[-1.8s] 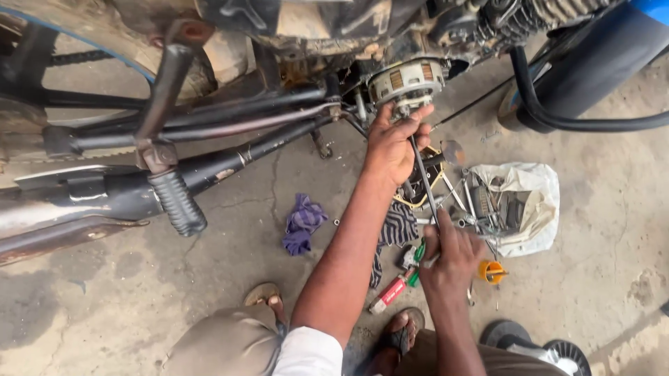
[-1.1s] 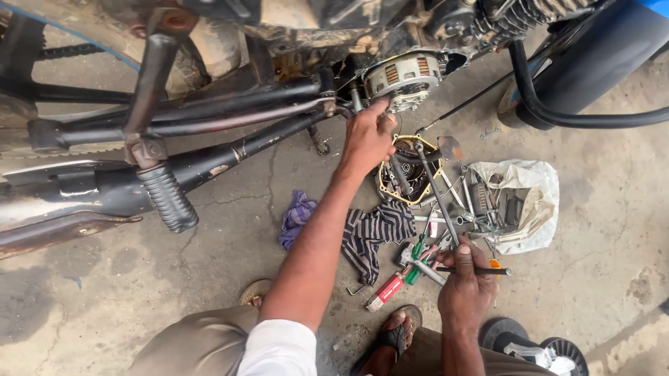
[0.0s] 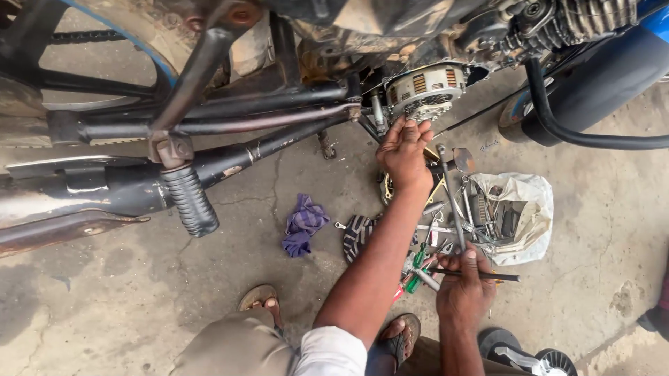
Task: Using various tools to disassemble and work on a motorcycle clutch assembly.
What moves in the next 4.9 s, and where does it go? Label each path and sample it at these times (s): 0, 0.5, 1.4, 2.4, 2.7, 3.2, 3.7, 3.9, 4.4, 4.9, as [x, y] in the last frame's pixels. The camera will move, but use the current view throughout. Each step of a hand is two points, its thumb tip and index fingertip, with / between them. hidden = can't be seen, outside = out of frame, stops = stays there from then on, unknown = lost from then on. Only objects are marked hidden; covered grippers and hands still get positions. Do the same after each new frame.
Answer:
metal T-handle socket wrench: [455, 211] [461, 212] [459, 212] [463, 208] [463, 210] [469, 205] [465, 205] [467, 205] [445, 192] [459, 199]
left hand: [413, 123]/[410, 114] [414, 118]/[415, 109] [409, 105]/[420, 99] [417, 110]/[417, 107] [415, 118]/[416, 114] [418, 109]/[426, 111] [423, 101]/[422, 101] [417, 101]/[417, 102] [412, 109]/[416, 110] [425, 105]/[428, 106]
right hand: [471, 254]/[465, 245] [479, 256]/[472, 246] [481, 256]/[476, 247] [484, 256]/[481, 244] [484, 256]/[480, 244] [489, 253]/[484, 242] [486, 250]/[482, 241] [488, 250]/[482, 241] [463, 241]/[463, 228] [478, 246]/[477, 234]

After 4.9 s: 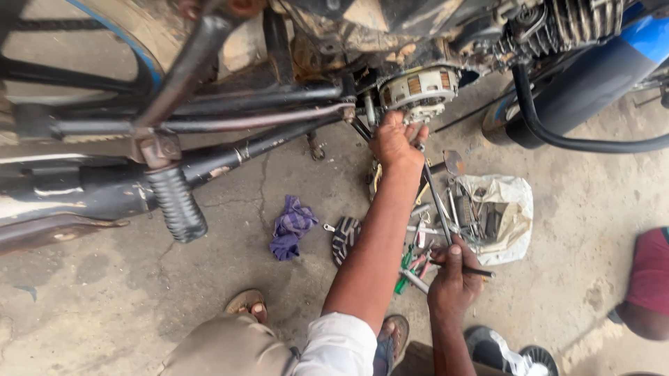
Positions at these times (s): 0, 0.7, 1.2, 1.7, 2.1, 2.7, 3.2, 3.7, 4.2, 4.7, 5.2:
left hand: [401, 110]/[404, 111] [398, 118]/[397, 108] [402, 118]/[402, 108] [394, 100]/[411, 95] [393, 100]/[413, 86] [397, 96]/[412, 86] [399, 98]/[417, 87] [395, 96]/[412, 87] [392, 100]/[407, 87] [400, 100]/[407, 94] [404, 101]/[407, 93]
right hand: [454, 250]/[453, 238] [459, 254]/[455, 243] [455, 249]/[452, 238] [461, 251]/[458, 241] [459, 248]/[457, 239] [457, 248]/[454, 239] [457, 245]/[453, 237] [453, 244]/[450, 236] [453, 243]/[451, 234] [450, 238]/[446, 230] [450, 233]/[446, 225]

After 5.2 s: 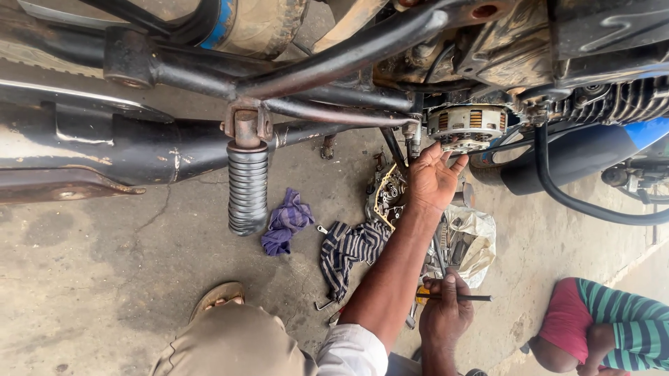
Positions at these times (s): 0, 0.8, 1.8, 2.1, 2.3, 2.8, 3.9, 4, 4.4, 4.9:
metal T-handle socket wrench: [437, 247] [456, 226] [439, 208] [440, 209] [441, 209] stops
right hand: [452, 280]/[448, 271] [472, 282]/[472, 268] [440, 258]/[446, 246] [441, 258]/[453, 244] [439, 259]/[453, 242] [433, 263]/[451, 243] [445, 258]/[456, 244] [446, 258]/[456, 243] [457, 253]/[448, 243] [457, 250]/[447, 241]

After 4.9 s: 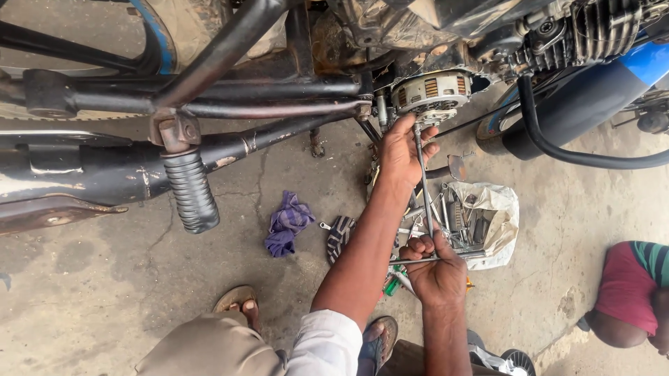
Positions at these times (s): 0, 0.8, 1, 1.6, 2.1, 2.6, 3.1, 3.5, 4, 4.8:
metal T-handle socket wrench: [425, 191] [425, 189] [426, 191] [429, 187] [429, 186] [428, 184] [430, 180] [434, 181] [436, 180] [429, 185]
right hand: [443, 232]/[431, 224] [441, 228]/[427, 224] [442, 229]/[427, 224] [442, 226]/[427, 221] [444, 225]/[430, 220] [441, 223]/[427, 218] [445, 219]/[433, 215] [449, 218]/[434, 214] [453, 217]/[438, 213] [445, 221]/[426, 217]

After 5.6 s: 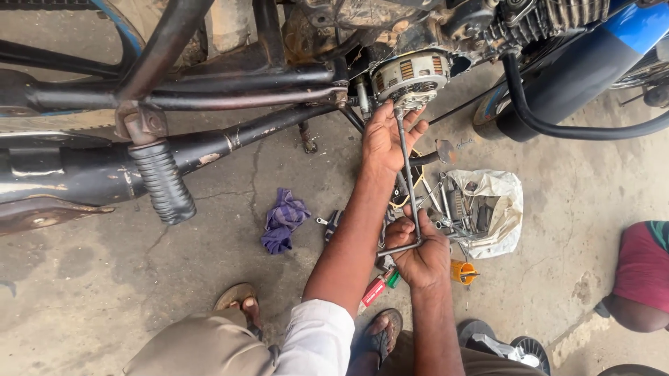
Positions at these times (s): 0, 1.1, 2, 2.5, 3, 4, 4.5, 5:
metal T-handle socket wrench: [409, 175] [412, 180] [412, 176] [440, 228] [426, 230] [386, 235] stops
green-handled screwdriver: hidden hidden hidden [404, 235] [398, 254] [435, 143] hidden hidden
right hand: [426, 212]/[410, 211] [431, 214]/[416, 213] [435, 214]/[419, 211] [448, 262]/[441, 262] [389, 265]/[399, 258] [436, 165]/[452, 147] [417, 146]/[426, 143] [403, 154]/[410, 142]

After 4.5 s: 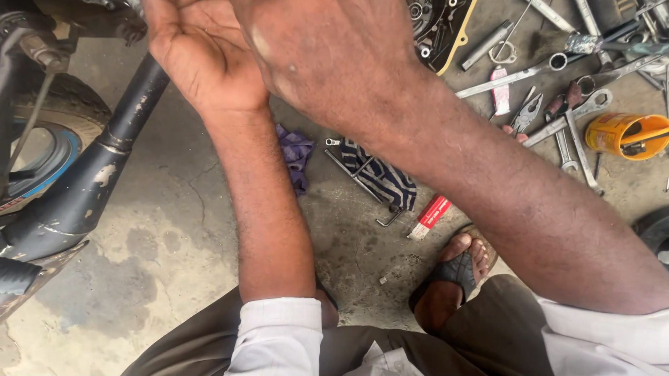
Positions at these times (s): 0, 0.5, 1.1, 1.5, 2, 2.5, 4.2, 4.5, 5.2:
metal T-handle socket wrench: [368, 163] [368, 163] [368, 163] [368, 163] [368, 163] [368, 163] [368, 163] [368, 163] [434, 145]
green-handled screwdriver: hidden hidden hidden hidden [186, 54] [205, 39] hidden [460, 132] [460, 132]
right hand: [260, 24]/[270, 5] [271, 45]/[263, 14] [287, 23]/outside [291, 13]/outside [260, 24]/outside [285, 7]/outside [472, 128]/[488, 127] [382, 137]/[390, 129] [429, 175]/[429, 156]

